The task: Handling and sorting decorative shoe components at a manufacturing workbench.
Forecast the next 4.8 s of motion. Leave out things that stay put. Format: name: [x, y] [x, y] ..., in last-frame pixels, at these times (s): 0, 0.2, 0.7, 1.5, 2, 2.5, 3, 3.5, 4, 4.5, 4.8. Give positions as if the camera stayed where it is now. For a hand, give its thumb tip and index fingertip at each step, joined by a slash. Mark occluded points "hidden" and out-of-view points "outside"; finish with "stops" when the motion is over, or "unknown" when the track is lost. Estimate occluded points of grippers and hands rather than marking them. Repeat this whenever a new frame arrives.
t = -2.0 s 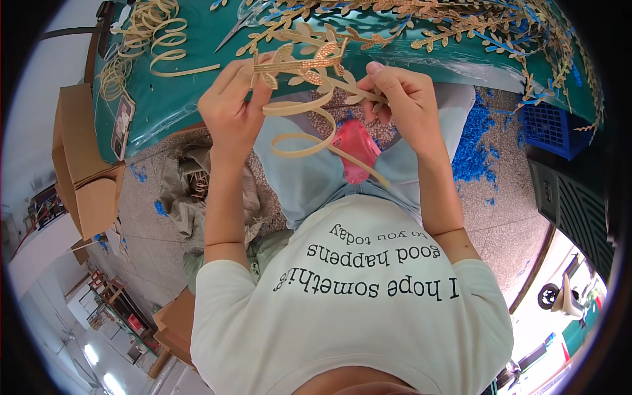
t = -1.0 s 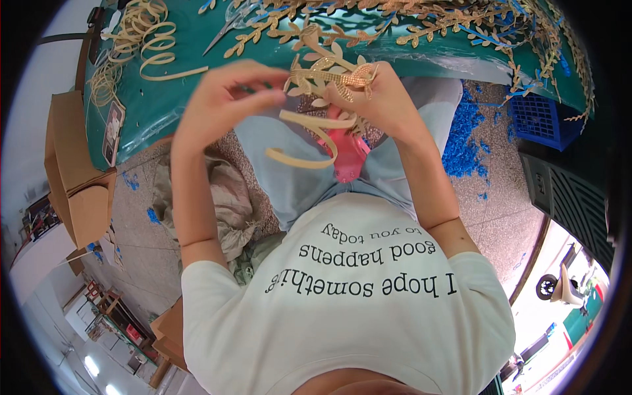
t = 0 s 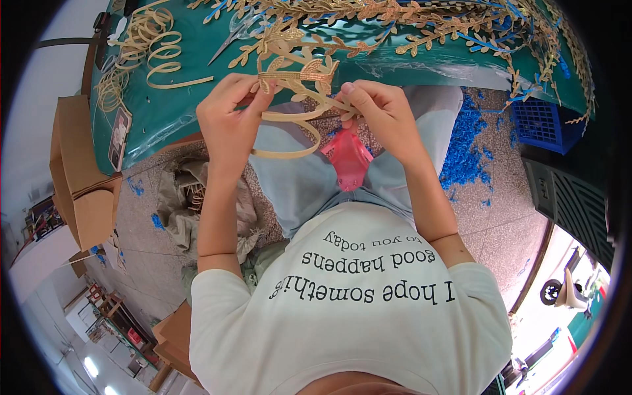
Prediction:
gold leaf-trimmed spiral strap: [296, 76] [302, 81] [325, 91] [236, 79] [260, 73] [308, 80] [283, 80] [285, 83] [302, 87] [291, 82] [295, 91]
left hand: [270, 87]/[265, 81] [272, 89]/[267, 78] [260, 102]/[266, 87] [210, 85]/[217, 81] [234, 83]/[230, 74] [269, 87]/[261, 59] [270, 91]/[279, 89] [261, 90]/[265, 92] [274, 94]/[270, 83] [280, 98]/[286, 97] [274, 98]/[276, 95]
right hand: [346, 91]/[338, 104] [338, 96]/[332, 104] [321, 107]/[322, 108] [290, 75]/[290, 109] [304, 82]/[298, 104] [305, 97]/[305, 100] [305, 87]/[301, 99] [321, 87]/[317, 110] [315, 109]/[315, 112] [325, 104]/[318, 123] [332, 100]/[323, 121]

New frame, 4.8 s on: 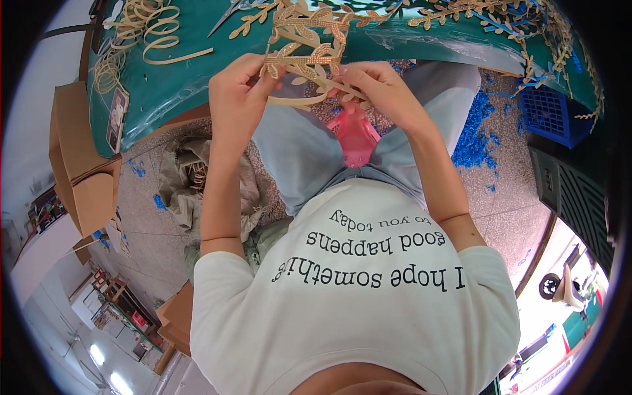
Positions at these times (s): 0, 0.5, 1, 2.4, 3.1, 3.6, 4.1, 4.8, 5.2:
gold leaf-trimmed spiral strap: [301, 60] [279, 61] [286, 52] [313, 56] [336, 39] [365, 30] [351, 29] [343, 37] [341, 42]
left hand: [278, 67]/[280, 65] [269, 64]/[277, 63] [268, 59]/[275, 55] [280, 54]/[280, 40] [316, 74]/[326, 53] [322, 45]/[337, 31] [315, 61]/[321, 36] [313, 65]/[320, 48] [306, 78]/[317, 61]
right hand: [341, 70]/[331, 92] [344, 72]/[336, 83] [355, 63]/[341, 78] [329, 75]/[326, 84] [395, 40]/[381, 64] outside outside outside outside

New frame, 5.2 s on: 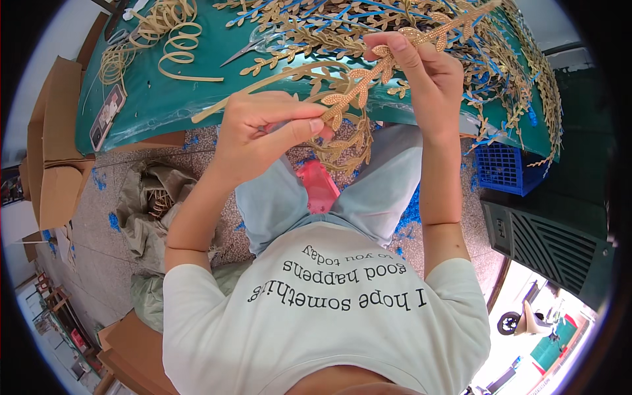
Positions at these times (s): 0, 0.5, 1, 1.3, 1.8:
gold leaf-trimmed spiral strap: [346, 102] [351, 117] [348, 102] [350, 103] [343, 106]
left hand: [314, 124]/[324, 112] [308, 144]/[322, 130] [328, 124]/[339, 103] [330, 123]/[342, 105] [332, 127]/[343, 105]
right hand: [392, 40]/[371, 43] [377, 60]/[349, 65] [358, 76]/[351, 58] [359, 81]/[353, 56] [340, 88]/[331, 68]

